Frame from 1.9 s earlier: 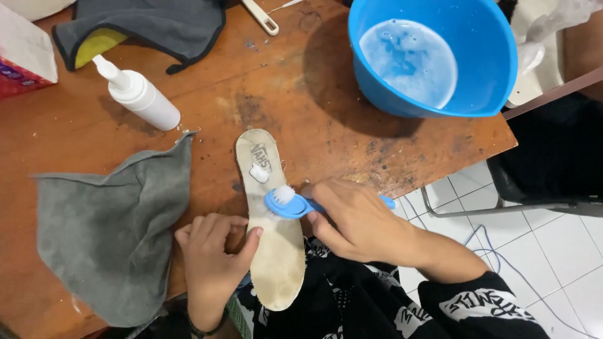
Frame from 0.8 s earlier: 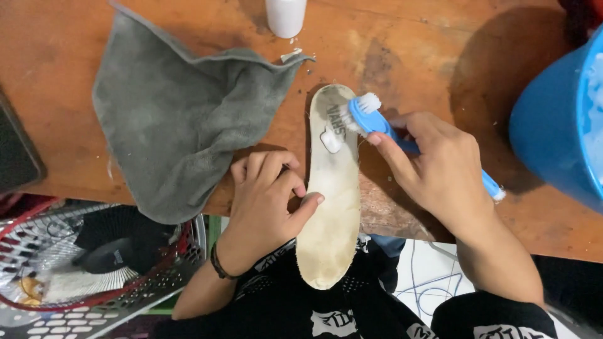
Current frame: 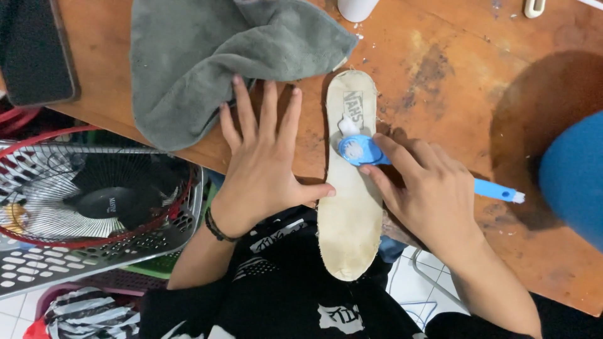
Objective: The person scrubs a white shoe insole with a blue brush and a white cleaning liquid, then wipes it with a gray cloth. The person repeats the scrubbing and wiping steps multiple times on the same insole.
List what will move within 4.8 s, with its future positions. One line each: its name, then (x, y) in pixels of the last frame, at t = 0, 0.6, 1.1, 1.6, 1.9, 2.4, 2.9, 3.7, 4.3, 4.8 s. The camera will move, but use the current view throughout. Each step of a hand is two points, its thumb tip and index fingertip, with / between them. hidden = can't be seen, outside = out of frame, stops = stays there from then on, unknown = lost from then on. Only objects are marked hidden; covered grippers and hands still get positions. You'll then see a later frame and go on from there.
blue scrub brush: (426, 169) (422, 121) (421, 170) (421, 99) (425, 135) (420, 96) (431, 142) (434, 101) (438, 163) (431, 173)
left hand: (335, 196)/(296, 89) (327, 190)/(303, 136) (324, 190)/(302, 137) (323, 189)/(305, 137) (327, 188)/(307, 138) (327, 186)/(305, 136) (328, 184)/(304, 134) (331, 181)/(307, 132) (328, 183)/(306, 131) (326, 186)/(328, 162)
right hand: (365, 168)/(380, 139) (360, 118)/(373, 94) (354, 173)/(366, 147) (352, 99)/(367, 75) (355, 145)/(353, 113) (354, 94)/(372, 76) (365, 147)/(374, 122) (368, 111)/(377, 83) (374, 173)/(377, 141) (367, 168)/(376, 142)

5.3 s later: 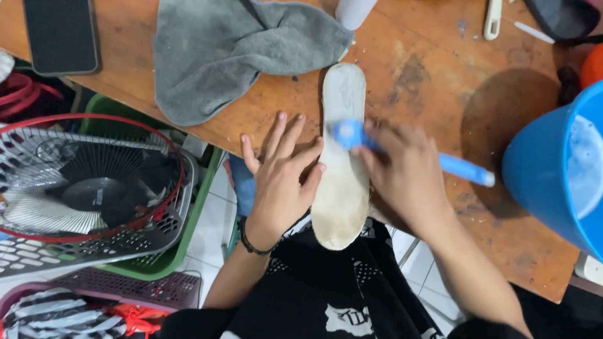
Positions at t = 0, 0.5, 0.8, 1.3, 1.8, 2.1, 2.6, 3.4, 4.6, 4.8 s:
blue scrub brush: (411, 153) (413, 159) (411, 111) (409, 102) (414, 101) (417, 132) (423, 136) (421, 128) (417, 168) (419, 104)
right hand: (355, 151)/(365, 127) (357, 156)/(368, 138) (357, 106)/(368, 88) (353, 99)/(363, 85) (354, 95)/(368, 79) (360, 125)/(370, 111) (365, 124)/(369, 113) (369, 117)/(371, 104) (361, 158)/(369, 138) (358, 91)/(366, 69)

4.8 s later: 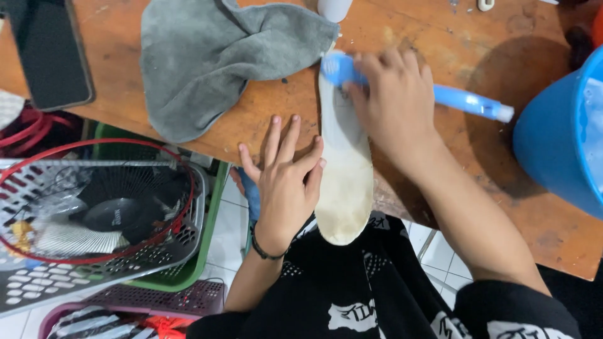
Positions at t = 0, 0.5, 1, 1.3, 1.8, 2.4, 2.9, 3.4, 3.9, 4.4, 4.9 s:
blue scrub brush: (415, 89) (414, 92) (417, 119) (412, 126) (414, 104) (423, 141) (428, 132) (429, 111) (423, 106) (417, 84) (412, 79)
right hand: (349, 83)/(355, 59) (350, 92)/(359, 68) (355, 124)/(362, 106) (350, 128)/(352, 112) (357, 105)/(362, 91) (365, 141)/(360, 125) (368, 128)/(367, 121) (365, 106)/(365, 91) (366, 101)/(370, 80) (356, 81)/(360, 59) (353, 76)/(357, 48)

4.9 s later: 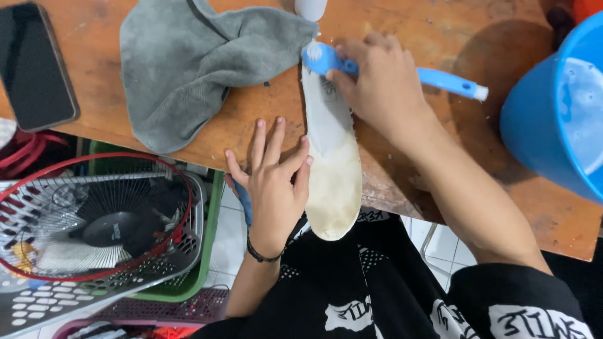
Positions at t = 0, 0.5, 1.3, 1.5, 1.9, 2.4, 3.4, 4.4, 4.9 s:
blue scrub brush: (393, 73) (392, 67) (407, 153) (406, 107) (406, 154) (404, 149) (406, 99) (403, 70) (412, 71)
right hand: (334, 74)/(335, 45) (332, 69)/(339, 49) (351, 160)/(353, 139) (349, 108)/(353, 91) (352, 165)/(353, 144) (348, 156)/(346, 136) (349, 95)/(349, 85) (346, 70)/(355, 53) (349, 71)/(353, 43)

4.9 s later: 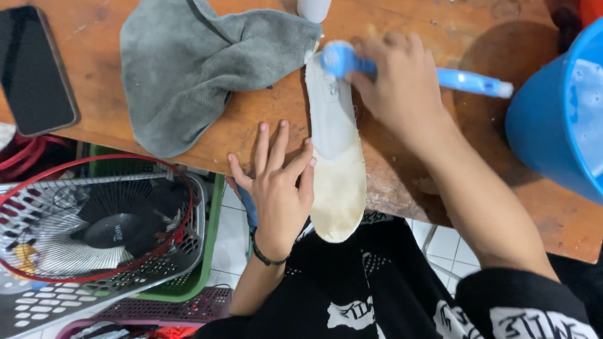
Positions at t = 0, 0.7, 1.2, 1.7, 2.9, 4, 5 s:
blue scrub brush: (415, 73) (403, 80) (401, 66) (393, 57) (398, 56) (428, 49) (428, 49)
gray cloth: (200, 68) (200, 68) (200, 68) (200, 68) (200, 68) (200, 67) (317, 127)
left hand: (311, 162)/(317, 148) (312, 160)/(318, 148) (313, 161)/(318, 149) (313, 159)/(317, 149) (313, 161)/(318, 151) (311, 160)/(317, 150) (304, 179)/(301, 137)
right hand: (351, 73)/(355, 45) (353, 82)/(359, 69) (343, 67)/(340, 45) (340, 59)/(344, 44) (342, 53)/(350, 51) (245, 104)/(223, 57) (325, 144)/(313, 136)

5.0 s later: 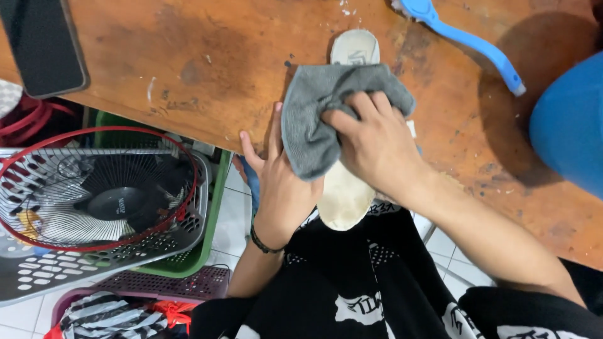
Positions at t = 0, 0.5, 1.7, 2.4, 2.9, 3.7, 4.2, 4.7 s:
blue scrub brush: (464, 38) (464, 38) (464, 38) (464, 38) (464, 38) (464, 38) (464, 38) (447, 90)
gray cloth: (334, 108) (336, 98) (341, 78) (366, 84) (371, 98) (368, 41) (196, 32) (217, 48)
white shoe insole: (349, 137) (349, 156) (346, 161) (347, 166) (348, 178) (357, 137) stops
left hand: (315, 163)/(316, 119) (324, 153)/(327, 161) (323, 157)/(330, 150) (325, 153)/(324, 142) (318, 161)/(310, 156) (327, 155)/(315, 118) (327, 153)/(316, 120) (328, 152)/(322, 140)
right hand: (339, 128)/(328, 119) (348, 144)/(339, 130) (356, 109)/(358, 109) (341, 131)/(346, 128) (343, 139)/(360, 132) (331, 62)/(345, 59) (190, 39)/outside unknown

